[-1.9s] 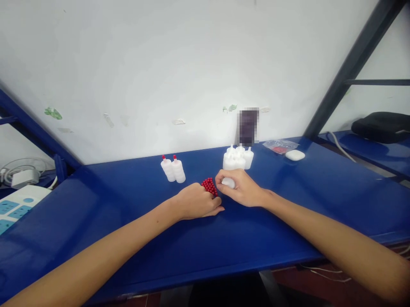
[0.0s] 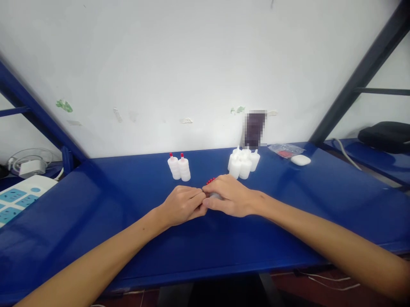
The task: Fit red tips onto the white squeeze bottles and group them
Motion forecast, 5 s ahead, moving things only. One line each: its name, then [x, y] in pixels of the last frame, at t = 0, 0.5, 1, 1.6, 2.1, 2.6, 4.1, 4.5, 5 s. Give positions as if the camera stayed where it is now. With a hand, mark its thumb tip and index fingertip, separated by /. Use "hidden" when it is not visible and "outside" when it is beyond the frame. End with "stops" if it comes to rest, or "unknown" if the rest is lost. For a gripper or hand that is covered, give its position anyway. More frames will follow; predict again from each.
white squeeze bottle: [216, 196] [217, 199] [230, 179] [230, 183] [229, 187] [225, 185] [218, 212] [221, 200] [225, 187]
white nozzle cap with red tip: hidden hidden [190, 186] [175, 182] [175, 179] hidden [174, 178] stops
left hand: [207, 200]/[198, 210] [212, 203]/[204, 212] [190, 184]/[180, 195] [176, 180]/[162, 188] [178, 177]/[165, 186] [190, 188]/[181, 196] [217, 218]/[201, 219] [178, 170]/[164, 183] [178, 169]/[162, 180]
right hand: [200, 202]/[218, 203] [208, 206]/[224, 206] [211, 184]/[221, 184] [217, 173]/[217, 184] [223, 175]/[221, 183] [218, 174]/[220, 185] [206, 218]/[222, 217] [211, 179]/[216, 184] [219, 182]/[219, 188]

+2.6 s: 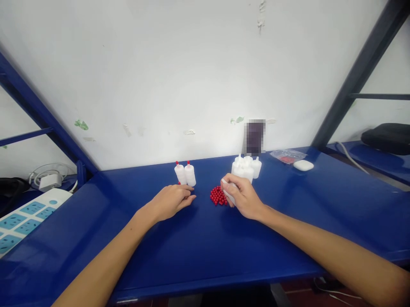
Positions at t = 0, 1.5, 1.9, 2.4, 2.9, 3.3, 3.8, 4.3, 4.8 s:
white squeeze bottle: [229, 193] [223, 219] [226, 208] [229, 195] [218, 204] [221, 212] [220, 212] [225, 191] [220, 185]
left hand: [196, 197]/[188, 205] [222, 225]/[207, 227] [184, 180]/[171, 193] [184, 179]/[169, 189] [210, 207]/[194, 207] [222, 223]/[203, 221] [217, 219]/[203, 221] [178, 172]/[162, 183] [182, 173]/[169, 183]
right hand: [222, 182]/[224, 193] [213, 225]/[227, 225] [216, 188]/[220, 192] [223, 190]/[224, 196] [216, 200]/[216, 210] [208, 219]/[221, 228] [208, 217]/[219, 223] [223, 189]/[221, 194] [215, 184]/[208, 185]

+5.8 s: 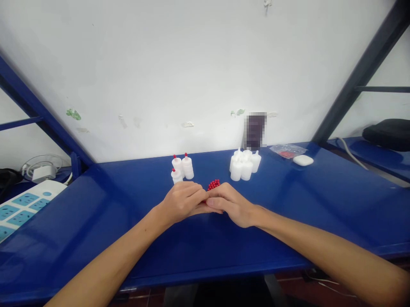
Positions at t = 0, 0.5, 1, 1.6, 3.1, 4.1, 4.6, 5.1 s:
white squeeze bottle: [217, 193] [217, 196] [216, 198] hidden hidden [176, 177] [176, 177] [171, 175]
white squeeze bottle: [236, 171] [236, 171] [236, 171] [236, 171] [236, 171] [236, 171] [233, 170] [223, 178]
left hand: [218, 208]/[204, 204] [219, 207]/[206, 205] [212, 194]/[213, 192] [170, 167]/[171, 166] [214, 203]/[211, 202] [174, 160]/[170, 164] [174, 161]/[170, 166] [174, 160]/[167, 154]
right hand: [205, 202]/[222, 211] [210, 204]/[224, 210] [208, 187]/[211, 201] [221, 174]/[225, 190] [207, 199]/[210, 210] [238, 158]/[239, 156] [237, 163]/[238, 162] [224, 170]/[225, 170]

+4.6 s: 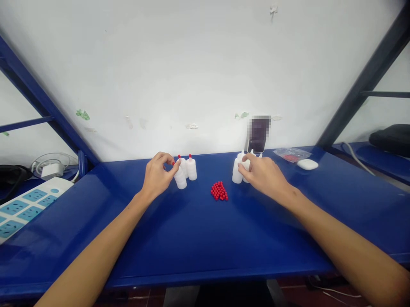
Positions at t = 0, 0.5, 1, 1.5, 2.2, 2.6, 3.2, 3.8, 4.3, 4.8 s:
white squeeze bottle: [238, 171] [228, 179] [229, 181] [233, 181] [238, 180] [233, 183] [233, 180] [227, 191] [227, 195] [230, 190]
small red tip: hidden hidden hidden hidden hidden hidden hidden [214, 188] [217, 190] [209, 231]
left hand: [179, 162]/[174, 167] [179, 160]/[171, 155] [183, 164]/[180, 157] [205, 198]/[212, 197] [219, 201]/[221, 200] [214, 210]/[215, 211] [207, 206]/[210, 209] [210, 191]/[214, 190] [213, 193]/[217, 192] [212, 194]/[220, 191]
right hand: [241, 165]/[242, 164] [228, 171]/[228, 172] [227, 171]/[224, 167] [225, 172]/[220, 175] [228, 180]/[227, 187] [228, 185]/[223, 186] [229, 182]/[226, 181] [223, 196]/[221, 198] [214, 197]/[223, 199] [215, 191]/[220, 198]

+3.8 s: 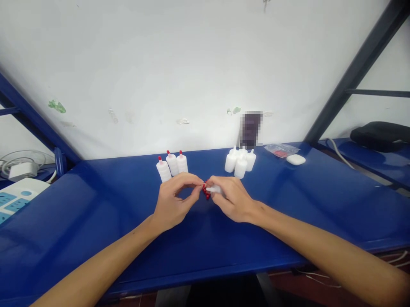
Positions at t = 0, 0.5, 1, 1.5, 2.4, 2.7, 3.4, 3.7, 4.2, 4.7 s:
white squeeze bottle: [216, 189] [216, 193] [220, 186] [223, 181] [217, 191] [218, 194] [223, 185] [222, 185] hidden hidden
white nozzle cap: hidden hidden hidden hidden hidden hidden [183, 186] [182, 184] [182, 184] [176, 181]
small red tip: [204, 186] [208, 187] [198, 230] [206, 245] [209, 190] [198, 186] [181, 180] [181, 178] [181, 178] [176, 175]
left hand: [200, 188]/[204, 187] [203, 190]/[207, 189] [202, 191]/[211, 188] [210, 253]/[197, 239] [207, 196]/[211, 191] [209, 199]/[212, 197] [181, 183]/[181, 180] [161, 161]/[160, 151] [164, 157]/[172, 152] [166, 158]/[172, 161]
right hand: [213, 193]/[212, 195] [204, 195]/[214, 196] [206, 188]/[211, 195] [213, 177]/[216, 186] [219, 193]/[212, 196] [210, 195]/[213, 199] [218, 176]/[218, 187] [217, 174]/[220, 187] [193, 185]/[198, 183] [184, 183]/[186, 180]

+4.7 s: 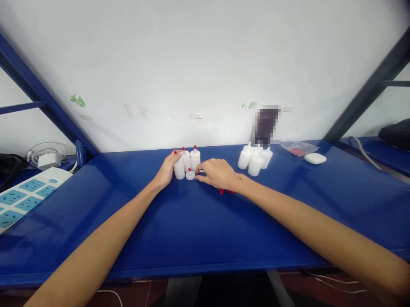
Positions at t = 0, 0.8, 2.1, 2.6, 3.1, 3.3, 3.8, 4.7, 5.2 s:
white squeeze bottle: hidden [239, 169] [235, 173] [235, 173] [236, 173] [235, 173] [235, 174] [234, 178] [231, 189]
left hand: [181, 153]/[185, 156] [216, 195]/[224, 198] [221, 196]/[224, 191] [221, 196]/[227, 191] [219, 196]/[226, 193] [219, 196]/[226, 194] [220, 198]/[225, 198] [219, 197]/[224, 194] [217, 196]/[222, 191]
right hand: [197, 177]/[199, 175] [235, 160]/[233, 166] [229, 173]/[230, 178] [229, 174]/[231, 179] [229, 174]/[232, 179] [229, 174]/[231, 179] [229, 175]/[231, 180] [229, 181]/[227, 184] [231, 191]/[227, 193]

